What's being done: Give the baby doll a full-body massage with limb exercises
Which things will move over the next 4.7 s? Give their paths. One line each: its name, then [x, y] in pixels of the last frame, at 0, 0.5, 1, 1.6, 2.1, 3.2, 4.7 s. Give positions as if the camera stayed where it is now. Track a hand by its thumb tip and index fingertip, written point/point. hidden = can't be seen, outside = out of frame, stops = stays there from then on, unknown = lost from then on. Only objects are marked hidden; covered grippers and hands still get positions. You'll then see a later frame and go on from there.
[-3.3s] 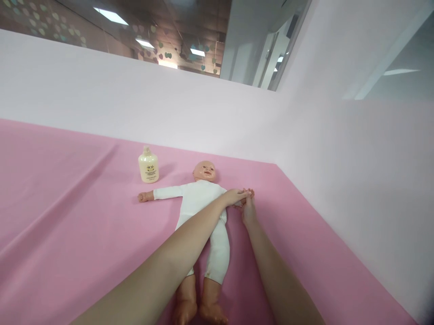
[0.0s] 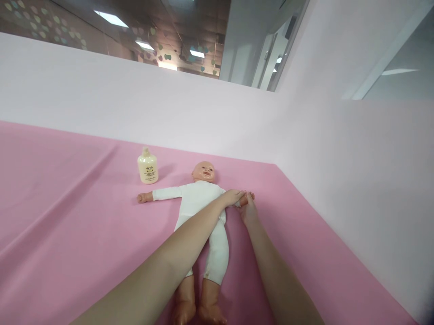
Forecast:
right hand: [246, 190]/[243, 192] [237, 194]/[244, 188] [255, 190]/[244, 186] [246, 189]/[243, 185] [243, 190]/[241, 187] [257, 191]/[250, 190] unknown

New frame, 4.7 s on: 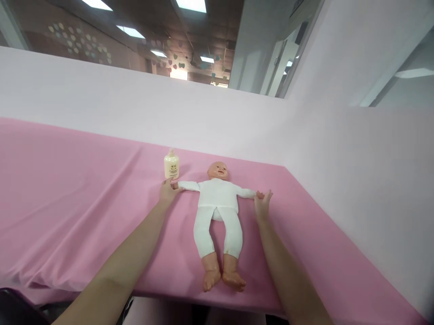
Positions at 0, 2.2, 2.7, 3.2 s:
left hand: [183, 187]/[173, 178] [164, 177]/[170, 178] stops

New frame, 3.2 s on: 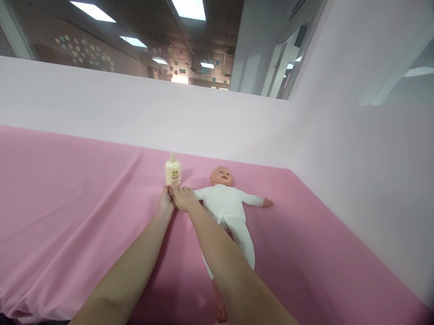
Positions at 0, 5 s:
left hand: [166, 185]/[169, 186] [218, 233]/[224, 261]
right hand: [174, 196]/[173, 185] [199, 313]/[205, 304]

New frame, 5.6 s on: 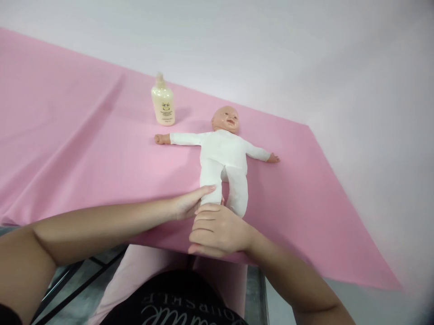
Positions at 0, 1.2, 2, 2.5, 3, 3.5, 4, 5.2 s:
left hand: [218, 183]/[221, 200] [208, 170]/[210, 171] [217, 236]/[219, 238] [216, 247]/[220, 251] [215, 236]/[218, 238] [216, 238]/[210, 235] [212, 240]/[219, 243] [215, 213]/[222, 218]
right hand: [186, 250]/[194, 240] [229, 243]/[237, 221] [217, 226]/[224, 217] [225, 231]/[223, 223] [226, 227]/[234, 220] [229, 226]/[223, 228] [217, 229]/[225, 208] [230, 223]/[232, 248]

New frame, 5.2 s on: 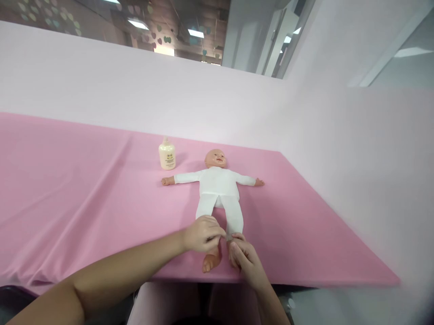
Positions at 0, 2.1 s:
left hand: [219, 235]/[225, 239] [212, 207]/[218, 205]
right hand: [232, 239]/[239, 264] [264, 186]/[246, 186]

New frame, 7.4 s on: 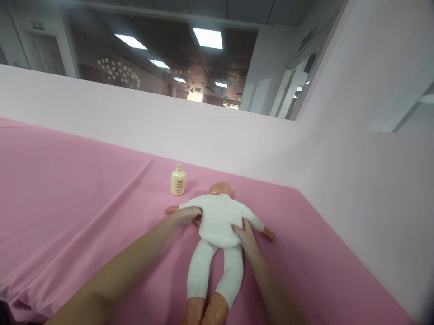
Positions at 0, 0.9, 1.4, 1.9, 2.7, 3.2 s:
right hand: [233, 224]/[236, 213] [219, 229]/[218, 211] [226, 211]/[233, 202] [214, 218]/[216, 204] [238, 214]/[246, 209] [240, 211]/[242, 209]

